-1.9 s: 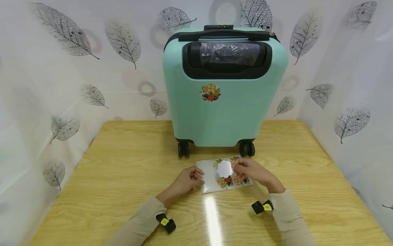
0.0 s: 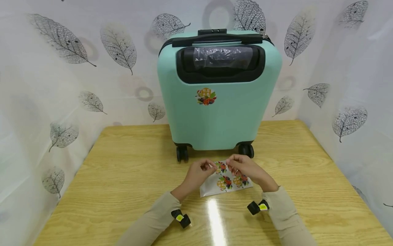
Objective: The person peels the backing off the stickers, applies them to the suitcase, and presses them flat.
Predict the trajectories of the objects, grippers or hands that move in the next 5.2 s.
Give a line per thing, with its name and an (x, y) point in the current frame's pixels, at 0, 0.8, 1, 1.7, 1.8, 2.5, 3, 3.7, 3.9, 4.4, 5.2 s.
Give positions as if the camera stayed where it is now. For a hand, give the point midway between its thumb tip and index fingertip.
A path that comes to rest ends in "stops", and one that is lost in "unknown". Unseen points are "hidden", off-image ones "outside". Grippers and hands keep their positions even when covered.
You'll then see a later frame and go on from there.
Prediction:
colorful floral sticker: (222, 166) (219, 164) (219, 163) (216, 156) (216, 156) (211, 143) (206, 138) (198, 131) (196, 128) (192, 127) (189, 124)
left hand: (217, 168) (212, 163) (211, 162) (208, 158) (207, 157) (203, 145) (197, 140) (190, 133) (190, 132) (185, 129) (183, 127)
right hand: (227, 164) (226, 164) (225, 163) (223, 160) (223, 159) (217, 146) (212, 141) (204, 133) (203, 131) (199, 129) (197, 126)

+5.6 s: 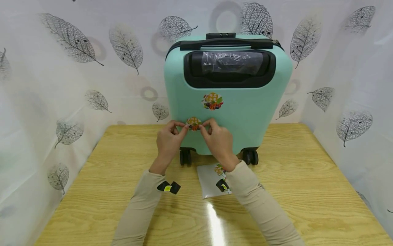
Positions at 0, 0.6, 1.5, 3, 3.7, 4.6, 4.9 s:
left hand: (187, 127) (186, 126) (184, 127) (189, 129) (191, 135) stops
right hand: (202, 126) (202, 125) (204, 128) (199, 129) (199, 135) stops

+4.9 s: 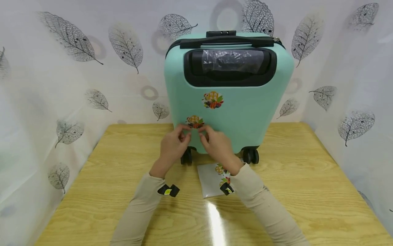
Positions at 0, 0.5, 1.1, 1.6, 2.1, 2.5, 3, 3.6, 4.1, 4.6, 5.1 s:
left hand: (190, 132) (188, 129) (192, 123) (190, 129) (190, 147) (198, 166) (205, 181) (211, 184) (213, 185) stops
right hand: (199, 133) (201, 130) (197, 123) (200, 130) (210, 150) (223, 172) (227, 184) (226, 185) (225, 185) (224, 185) (222, 186)

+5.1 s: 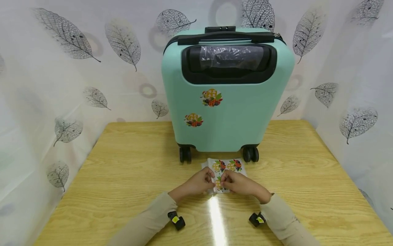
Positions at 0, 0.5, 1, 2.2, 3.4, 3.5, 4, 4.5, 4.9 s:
colorful floral sticker: (220, 184) (222, 184) (222, 183) (220, 183) (224, 182) (226, 181) (232, 180) (234, 177) (235, 174)
right hand: (221, 185) (219, 185) (218, 185) (219, 184) (228, 182) (230, 182) (238, 180) (242, 177) (243, 174)

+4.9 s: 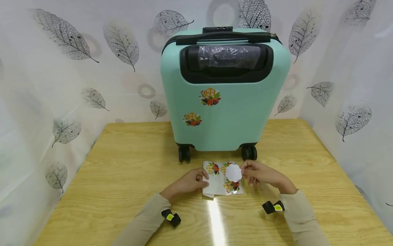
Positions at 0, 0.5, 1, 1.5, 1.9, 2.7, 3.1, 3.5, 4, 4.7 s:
colorful floral sticker: (233, 173) (234, 171) (234, 168) (229, 163) (224, 162) (225, 164) (221, 157) (223, 158) stops
left hand: (208, 183) (210, 177) (219, 172) (224, 174) (222, 172) (218, 165) (214, 158) stops
right hand: (242, 172) (242, 172) (243, 170) (238, 165) (232, 164) (233, 163) (236, 161) (234, 162) stops

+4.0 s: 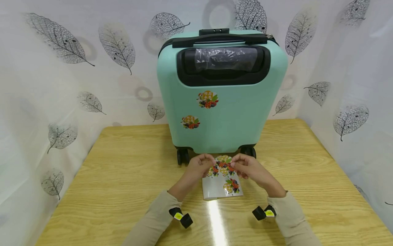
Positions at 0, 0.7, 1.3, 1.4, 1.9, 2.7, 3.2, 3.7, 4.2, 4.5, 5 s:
colorful floral sticker: (223, 163) (223, 161) (223, 163) (223, 163) (222, 164) (221, 162) (212, 151) (205, 143) (201, 141) stops
left hand: (215, 162) (214, 162) (215, 163) (215, 163) (215, 163) (213, 162) (205, 154) (198, 146) (193, 143) stops
right hand: (231, 164) (231, 165) (231, 166) (231, 166) (231, 166) (228, 163) (219, 153) (211, 146) (207, 143) stops

